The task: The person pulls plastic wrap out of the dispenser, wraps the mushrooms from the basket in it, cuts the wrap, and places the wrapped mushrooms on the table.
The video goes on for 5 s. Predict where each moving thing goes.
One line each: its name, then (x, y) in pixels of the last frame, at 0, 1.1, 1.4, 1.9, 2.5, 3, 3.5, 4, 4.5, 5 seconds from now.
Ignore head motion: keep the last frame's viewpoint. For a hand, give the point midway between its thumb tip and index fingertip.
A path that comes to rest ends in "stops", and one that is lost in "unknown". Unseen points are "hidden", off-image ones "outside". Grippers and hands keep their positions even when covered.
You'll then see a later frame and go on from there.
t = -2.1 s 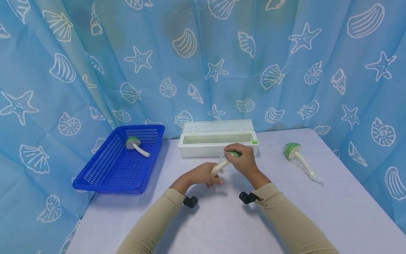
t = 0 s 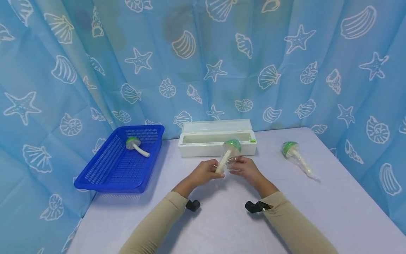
wrapped green-capped mushroom: (228, 154) (260, 155) (270, 157) (280, 156) (279, 157) (276, 157) stops
left hand: (225, 171) (209, 171) (206, 172) (204, 173) (202, 174) (191, 170) (181, 148) (183, 145) stops
right hand: (233, 159) (269, 160) (280, 161) (290, 160) (285, 162) (283, 153) (256, 145) (250, 144) (236, 146) (211, 148)

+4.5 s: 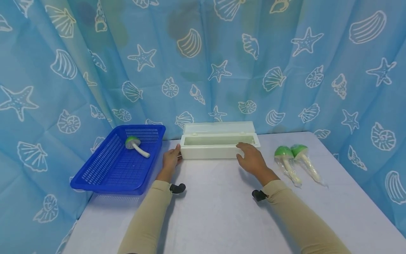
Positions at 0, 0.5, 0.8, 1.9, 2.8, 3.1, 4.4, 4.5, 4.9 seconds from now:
left hand: (184, 147) (185, 147) (185, 147) (185, 149) (184, 149) (189, 142) (205, 140) (208, 140) (212, 142)
right hand: (239, 149) (214, 150) (202, 151) (186, 154) (243, 156) (248, 149) (247, 135) stops

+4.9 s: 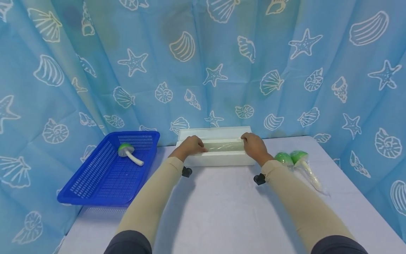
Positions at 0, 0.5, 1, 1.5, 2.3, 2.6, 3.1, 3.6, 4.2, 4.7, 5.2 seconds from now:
clear plastic wrap sheet: (223, 147) (223, 146) (220, 147) (220, 146) (218, 145) (218, 146) (216, 147) (216, 147) (216, 146) (215, 143) (215, 139)
left hand: (209, 148) (203, 146) (199, 150) (193, 148) (197, 142) (194, 145) (192, 153) (192, 151) (191, 150) (187, 138) (185, 133)
right hand: (244, 138) (245, 137) (245, 136) (246, 135) (248, 132) (249, 132) (248, 134) (247, 135) (247, 135) (247, 132) (249, 125)

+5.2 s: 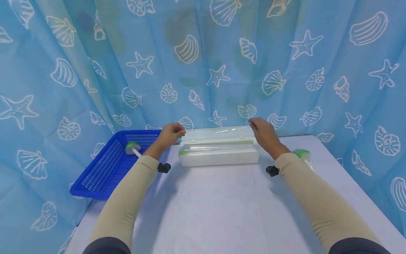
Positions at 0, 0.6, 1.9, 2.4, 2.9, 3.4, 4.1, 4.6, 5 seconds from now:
clear plastic wrap sheet: (218, 138) (216, 134) (214, 130) (213, 129) (213, 131) (215, 123) (215, 127) (217, 135) (216, 132)
left hand: (189, 131) (187, 128) (179, 119) (177, 115) (175, 113) (172, 106) (168, 110) (167, 121) (164, 111)
right hand: (251, 124) (247, 119) (249, 109) (250, 104) (250, 102) (258, 94) (260, 97) (267, 109) (268, 101)

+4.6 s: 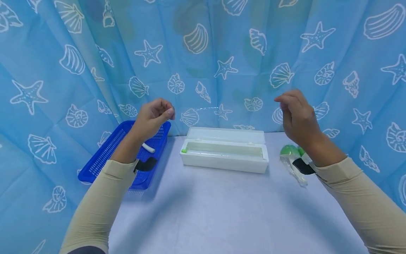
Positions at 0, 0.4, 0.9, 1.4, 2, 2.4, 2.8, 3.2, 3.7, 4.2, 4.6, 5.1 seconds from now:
white plastic wrap dispenser: (225, 152) (225, 152) (225, 152) (225, 152) (225, 152) (225, 152) (225, 152) (225, 152) (225, 152) (217, 156) (219, 150) (219, 141)
clear plastic wrap sheet: (225, 127) (225, 123) (225, 118) (228, 137) (232, 193) (225, 205) (228, 209) (229, 210) (228, 176) stops
left hand: (177, 111) (174, 101) (170, 92) (172, 126) (193, 227) (193, 244) (196, 252) (192, 235) (182, 158) (189, 157) (190, 152) (191, 145)
right hand: (279, 101) (282, 92) (285, 76) (304, 113) (290, 207) (266, 244) outside (279, 237) (275, 158) (268, 152) (267, 147) (266, 139)

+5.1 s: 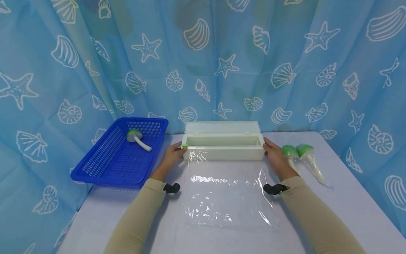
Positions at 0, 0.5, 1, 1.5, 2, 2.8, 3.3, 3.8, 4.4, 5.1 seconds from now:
green-capped mushroom: (137, 139) (137, 139) (137, 139) (137, 139) (137, 139) (140, 140) (140, 139) (140, 130) (154, 112) (184, 118)
left hand: (189, 144) (189, 141) (189, 137) (186, 135) (170, 126) (145, 141) (148, 144) (144, 138) (155, 119) (179, 124)
right hand: (265, 140) (263, 135) stops

